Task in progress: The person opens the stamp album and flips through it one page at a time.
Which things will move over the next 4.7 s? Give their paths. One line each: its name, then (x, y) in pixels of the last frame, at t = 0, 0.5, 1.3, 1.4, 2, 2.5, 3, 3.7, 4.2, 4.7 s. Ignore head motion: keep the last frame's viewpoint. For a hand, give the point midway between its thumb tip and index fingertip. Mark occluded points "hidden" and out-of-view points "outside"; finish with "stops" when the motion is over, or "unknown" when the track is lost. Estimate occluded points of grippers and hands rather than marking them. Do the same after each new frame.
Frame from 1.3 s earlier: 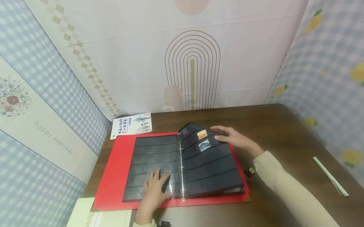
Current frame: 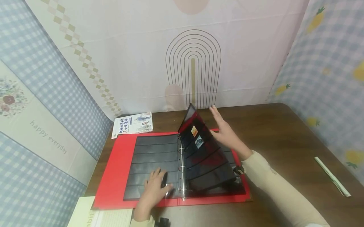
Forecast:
black album page with orange and grey-blue stamps: (204, 153) (197, 153) (183, 155) (183, 155) (177, 152) (175, 153) (172, 152) (172, 152) (166, 149) (160, 157)
left hand: (172, 177) (167, 164) (170, 148) (173, 145) (175, 149) (172, 148) (169, 146) (170, 143) (160, 140) (151, 145)
right hand: (210, 119) (199, 132) (185, 146) (184, 146) (187, 145) (203, 144) (218, 151) (217, 152) unknown

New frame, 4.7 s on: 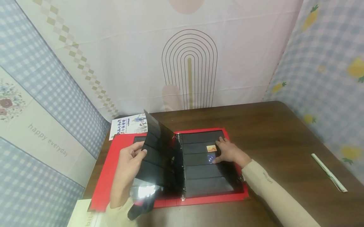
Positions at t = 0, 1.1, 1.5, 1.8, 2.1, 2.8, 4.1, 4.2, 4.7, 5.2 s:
black album page with orange and grey-blue stamps: (158, 158) (152, 165) (152, 166) (151, 164) (152, 165) stops
left hand: (148, 146) (128, 167) (127, 169) (126, 169) (128, 168) (133, 172) (167, 181) (168, 183) stops
right hand: (215, 151) (216, 151) (217, 145) (218, 142) stops

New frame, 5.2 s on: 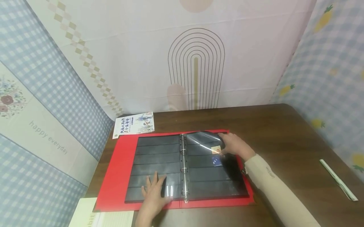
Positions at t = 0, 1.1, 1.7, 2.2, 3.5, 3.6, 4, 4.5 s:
black album page with orange and dark blue stamps: (213, 164) (214, 164) (214, 163) (213, 162) (210, 155) (210, 155) (206, 153) (201, 152)
right hand: (220, 144) (230, 137) (232, 143) (229, 151) (219, 139) (220, 140) (216, 136) (202, 134)

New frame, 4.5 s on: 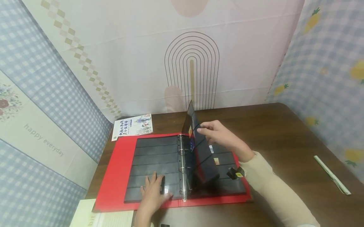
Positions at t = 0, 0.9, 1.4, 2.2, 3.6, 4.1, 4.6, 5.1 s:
black album page with orange and dark blue stamps: (198, 149) (185, 154) (180, 154) (170, 153) (163, 155) (159, 156) (156, 157) (155, 161)
left hand: (169, 182) (179, 140) (179, 137) (166, 147) (153, 143) (147, 143) (139, 145) (131, 153)
right hand: (199, 132) (183, 132) (175, 131) (197, 138) (217, 147) (219, 147) (220, 144) (221, 143)

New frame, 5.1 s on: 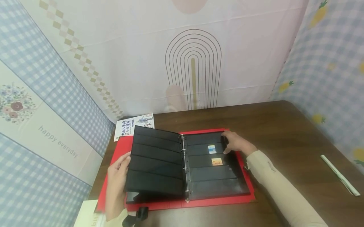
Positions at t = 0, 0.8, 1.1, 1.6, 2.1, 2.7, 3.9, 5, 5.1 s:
left hand: (133, 154) (128, 173) (130, 174) (133, 175) (135, 177) (142, 175) (175, 185) stops
right hand: (224, 142) (223, 144) (223, 144) (222, 146) (223, 146) (223, 147) (223, 146) (227, 137) (227, 136)

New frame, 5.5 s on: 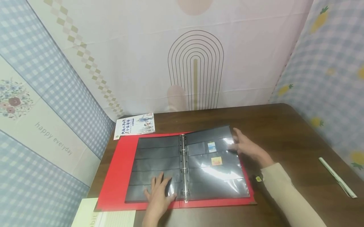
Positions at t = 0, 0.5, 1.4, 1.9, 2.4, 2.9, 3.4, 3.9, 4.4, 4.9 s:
black album page with light blue and orange stamps: (214, 163) (214, 161) (212, 155) (204, 150) (196, 151) (195, 155) (191, 158) (184, 156) (178, 154) (174, 153)
left hand: (176, 185) (175, 185) (175, 185) (175, 185) (174, 177) (179, 149) (189, 140) (183, 142) (176, 143) (170, 144)
right hand: (232, 137) (232, 144) (225, 133) (214, 127) (201, 125) (195, 126) (186, 132) (184, 138) (198, 140) (213, 145)

